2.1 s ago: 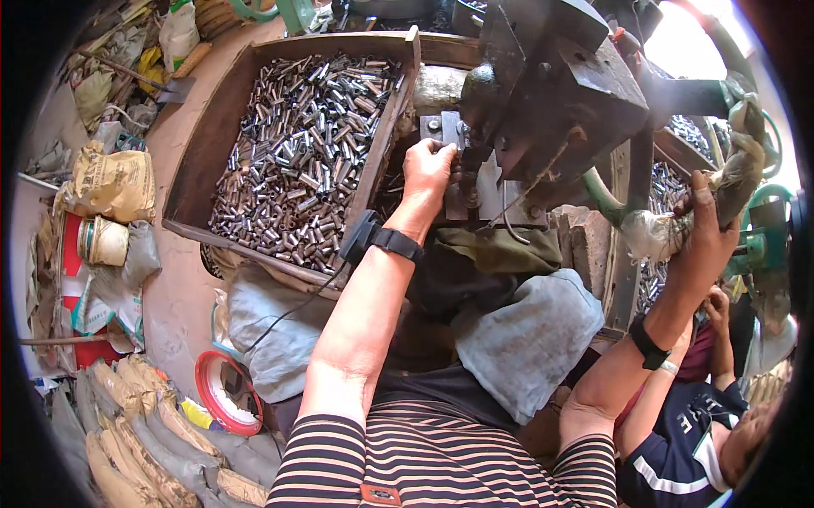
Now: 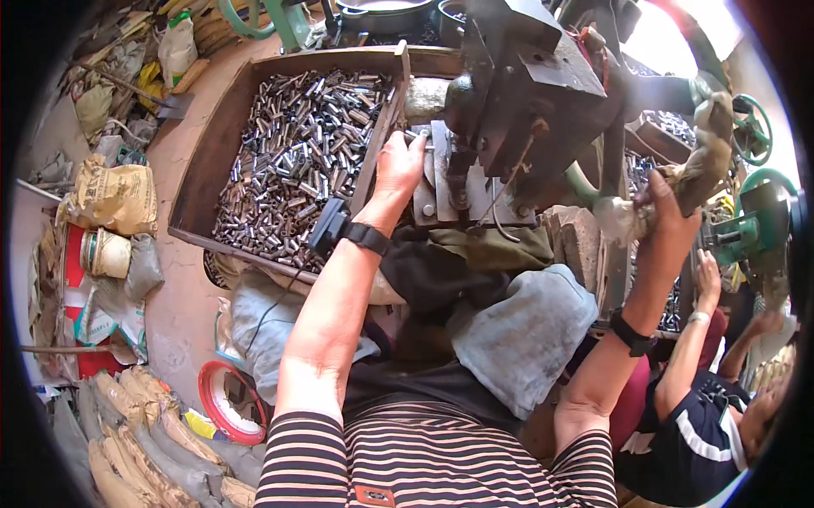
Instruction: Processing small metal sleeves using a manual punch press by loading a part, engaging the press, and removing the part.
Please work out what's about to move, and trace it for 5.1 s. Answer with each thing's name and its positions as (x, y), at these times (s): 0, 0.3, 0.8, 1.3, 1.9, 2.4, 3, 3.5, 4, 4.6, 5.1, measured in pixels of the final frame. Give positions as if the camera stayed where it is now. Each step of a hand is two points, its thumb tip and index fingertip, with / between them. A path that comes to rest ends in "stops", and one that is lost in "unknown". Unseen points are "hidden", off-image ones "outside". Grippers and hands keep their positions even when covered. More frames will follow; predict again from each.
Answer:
green press handwheel with cloth-wrapped rim: (664, 97) (659, 92) (647, 95) (631, 89) stops
small metal sleeve: hidden hidden hidden hidden hidden hidden hidden hidden (323, 202) (328, 219) (327, 235)
left hand: (422, 141)/(414, 146) (437, 149)/(435, 154) (421, 145)/(406, 140) (285, 208)/(275, 204) (289, 215)/(290, 214) (282, 209)/(281, 210) (275, 206)/(277, 208) (275, 208)/(277, 208) (298, 219)/(300, 214) (308, 221)/(311, 219) (315, 228)/(322, 228)
right hand: (650, 174)/(655, 172) (663, 170)/(665, 167) (678, 209)/(683, 196) (431, 208)/(441, 203) (321, 176)/(324, 166) (316, 181)/(321, 170) (314, 186)/(318, 175) (321, 179)/(322, 170) (326, 193)/(332, 195) (347, 207)/(350, 210) (339, 232)/(345, 231)

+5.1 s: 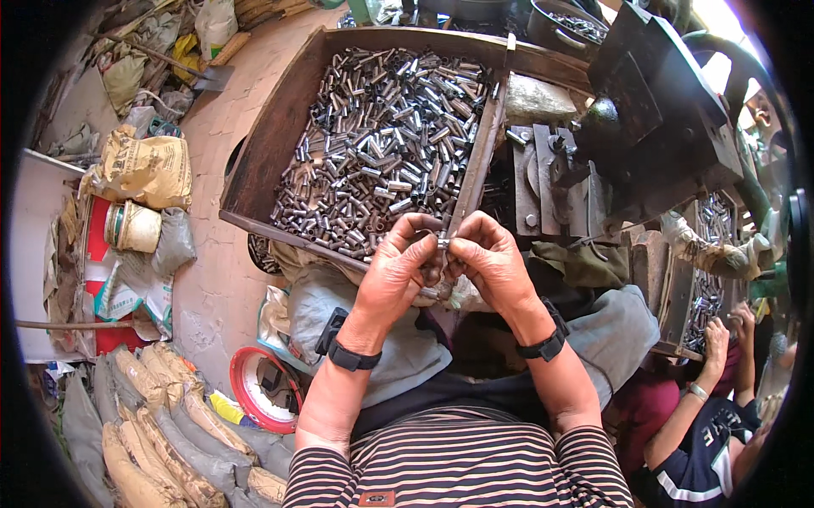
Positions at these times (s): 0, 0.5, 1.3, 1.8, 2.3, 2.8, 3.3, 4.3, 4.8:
small metal sleeve: hidden hidden hidden hidden (433, 211) (437, 230) (446, 224) (459, 237) (462, 250)
left hand: (429, 233)/(434, 233) (354, 203)/(367, 207) (375, 221)/(369, 215) (388, 219)/(379, 211) (389, 208)/(399, 198) (404, 219)/(407, 211) (422, 225)/(424, 219) (438, 249)/(440, 238) (442, 260)/(447, 251)
right hand: (457, 240)/(460, 238) (440, 186)/(443, 177) (425, 189)/(423, 178) (446, 185)/(442, 182) (454, 206)/(454, 209) (443, 234)/(437, 222) (466, 214)/(461, 228) (478, 222)/(470, 238) (479, 235)/(474, 249)

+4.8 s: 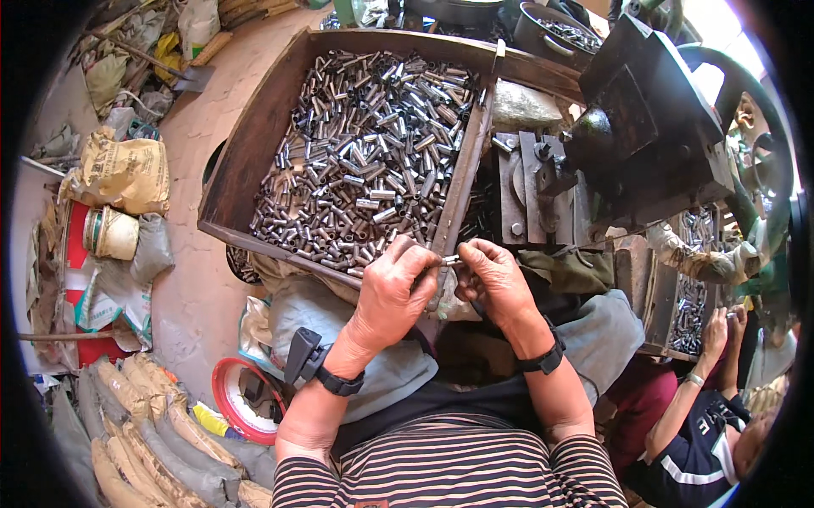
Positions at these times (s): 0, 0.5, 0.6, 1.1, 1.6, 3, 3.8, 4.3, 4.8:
small metal sleeve: (449, 260) (434, 258) (435, 259) (438, 262) (438, 263) (425, 233) hidden hidden hidden
left hand: (429, 271)/(434, 263) (414, 264)/(414, 259) (414, 265)/(413, 260) (410, 267)/(413, 261) (417, 263)/(420, 262) (409, 226)/(418, 226) (402, 210)/(398, 205) (411, 209)/(403, 208) (395, 231)/(395, 225)
right hand: (466, 245)/(461, 259) (455, 244)/(451, 259) (454, 246)/(449, 261) (459, 250)/(451, 267) (461, 253)/(452, 270) (431, 231)/(429, 251) (460, 145)/(465, 124) (462, 161)/(466, 149) (449, 219)/(447, 220)

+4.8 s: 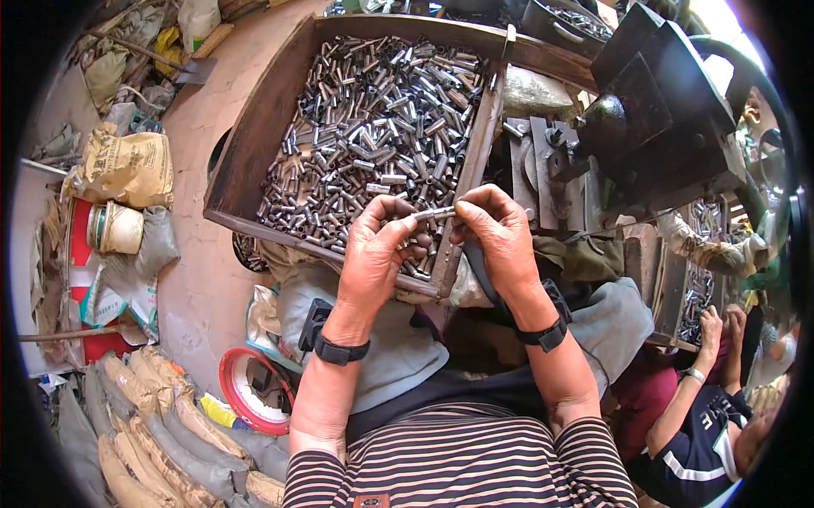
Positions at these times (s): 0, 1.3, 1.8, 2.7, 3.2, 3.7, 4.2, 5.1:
small metal sleeve: hidden hidden hidden (466, 121) (479, 191) (448, 219) (457, 232) (530, 262)
left hand: (408, 218)/(408, 211) (416, 218)/(421, 221) (407, 209)/(419, 210) (425, 189)/(417, 182) (422, 183)/(414, 174) (432, 218)/(436, 216) (431, 233)/(438, 223) (520, 259)/(521, 253)
right hand: (463, 205)/(461, 206) (464, 225)/(464, 228) (459, 205)/(457, 209) (466, 125)/(475, 112) (489, 187)/(484, 178) (467, 219)/(458, 212) (485, 238)/(476, 233) (542, 266)/(540, 264)

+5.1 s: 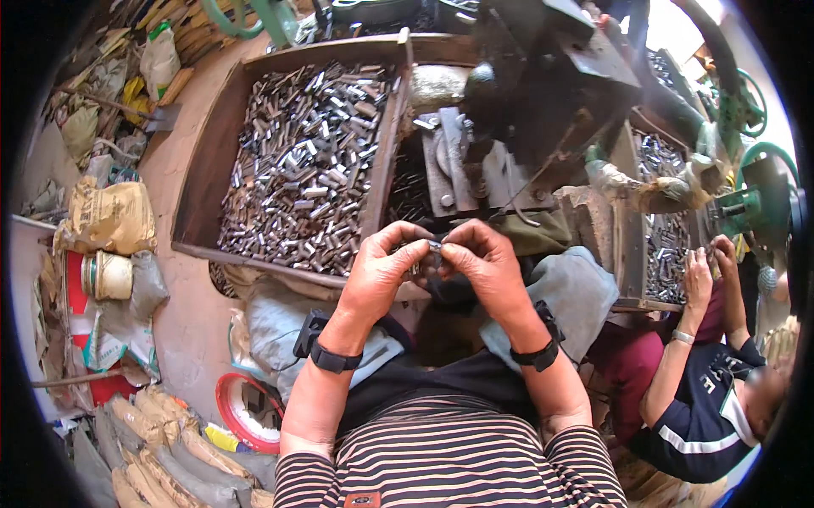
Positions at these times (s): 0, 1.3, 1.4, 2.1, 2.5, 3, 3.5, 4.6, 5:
green press handwheel with cloth-wrapped rim: (674, 108) (671, 96) (668, 102) (663, 78) (664, 80) (636, 80) (656, 73) (653, 82) (653, 82)
left hand: (423, 244)/(426, 239) (446, 140)/(442, 141) (448, 140)/(442, 140) (447, 143)/(440, 147) (438, 134)/(429, 139) (438, 142)/(436, 146) (429, 140)/(429, 132) (334, 206)/(329, 202) (294, 230)/(282, 224)
right hand: (446, 247)/(445, 245) (659, 157)/(665, 158) (650, 164)/(657, 164) (670, 149)/(672, 148) (669, 153)/(668, 153) (636, 161)/(643, 160) (675, 140)/(672, 143) (680, 223)/(681, 208) (472, 220)/(476, 216)

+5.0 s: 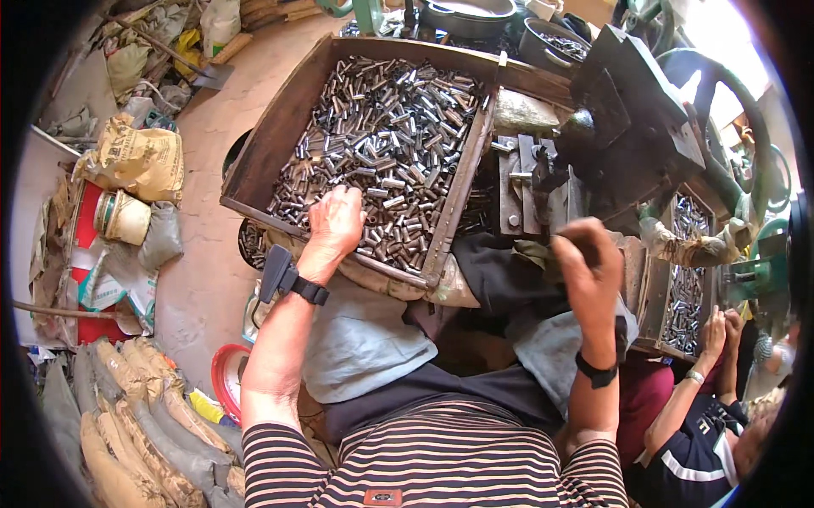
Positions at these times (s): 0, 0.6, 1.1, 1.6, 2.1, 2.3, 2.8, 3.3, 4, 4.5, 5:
small metal sleeve: hidden hidden hidden hidden hidden hidden hidden (435, 219) (416, 281) (415, 280) hidden
small metal sleeve: hidden hidden hidden hidden hidden hidden hidden hidden hidden (442, 241) (433, 273)
left hand: (362, 213)/(351, 204) (359, 210)/(355, 199) (354, 202)/(348, 198) (353, 201)/(347, 200) (355, 201)/(346, 198) (355, 201)/(346, 199) (353, 199)/(345, 198) (364, 214)/(365, 212) (407, 236)/(411, 232) (420, 241)/(423, 235) (427, 265)/(432, 257)
right hand: (560, 240)/(562, 238) (456, 171)/(465, 158) (452, 165)/(463, 162) (448, 193)/(457, 188) (433, 211)/(442, 195) (436, 209)/(443, 200) (441, 209)/(455, 202) (448, 224)/(450, 223) (450, 262)/(442, 250) (465, 235)/(464, 237) (450, 264)/(446, 268)

